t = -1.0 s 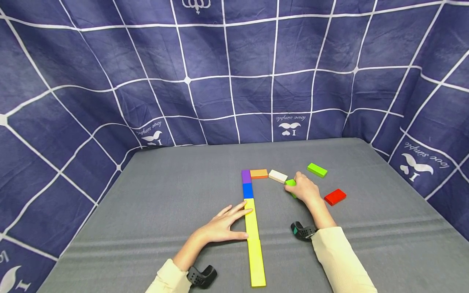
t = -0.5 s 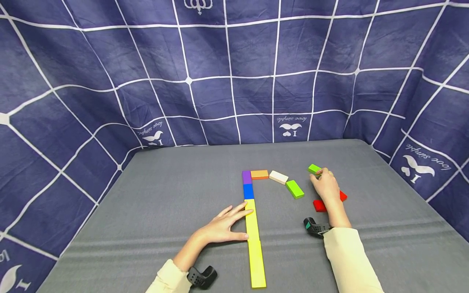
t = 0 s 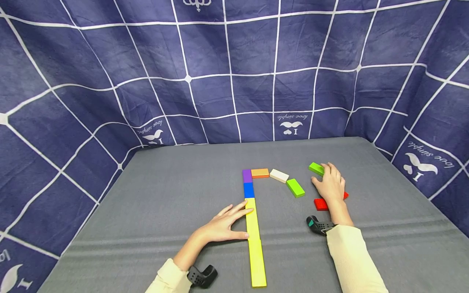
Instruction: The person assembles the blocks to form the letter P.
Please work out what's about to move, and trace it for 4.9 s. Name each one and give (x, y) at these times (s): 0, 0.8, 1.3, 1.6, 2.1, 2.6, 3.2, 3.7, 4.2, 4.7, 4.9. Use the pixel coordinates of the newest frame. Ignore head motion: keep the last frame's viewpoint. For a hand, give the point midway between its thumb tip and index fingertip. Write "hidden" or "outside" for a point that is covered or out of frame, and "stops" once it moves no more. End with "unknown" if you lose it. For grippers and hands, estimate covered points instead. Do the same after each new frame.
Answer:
green rectangular block: (318, 169) (321, 180) (319, 195) (316, 204) (298, 209) (298, 207) stops
small red square block: (320, 204) (320, 204) (319, 209) (313, 216) (303, 225) (299, 230) stops
right hand: (318, 172) (321, 184) (320, 201) (317, 213) (299, 217) (295, 216) (294, 217) (294, 215) (295, 213) (297, 211) (309, 209)

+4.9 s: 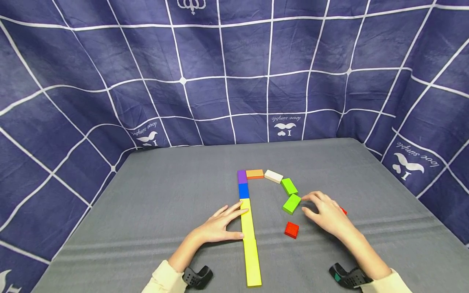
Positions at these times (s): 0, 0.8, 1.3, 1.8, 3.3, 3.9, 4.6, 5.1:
long red block: (344, 212) (324, 217) (302, 221) (278, 220) (278, 214) (277, 214) stops
small red square block: (292, 230) (292, 230) (289, 232) (283, 238) (283, 238) (278, 238) (258, 215) (256, 211)
right hand: (302, 208) (321, 225) (301, 227) (279, 224) (280, 218) (276, 243) (254, 220) (263, 214)

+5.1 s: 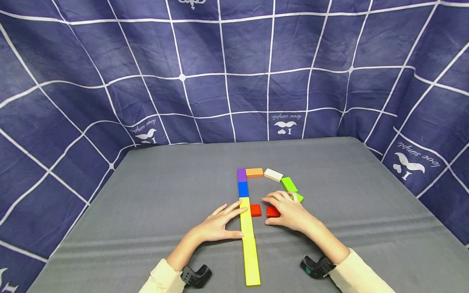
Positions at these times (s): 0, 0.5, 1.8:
right hand: (262, 214) (265, 213) (289, 205)

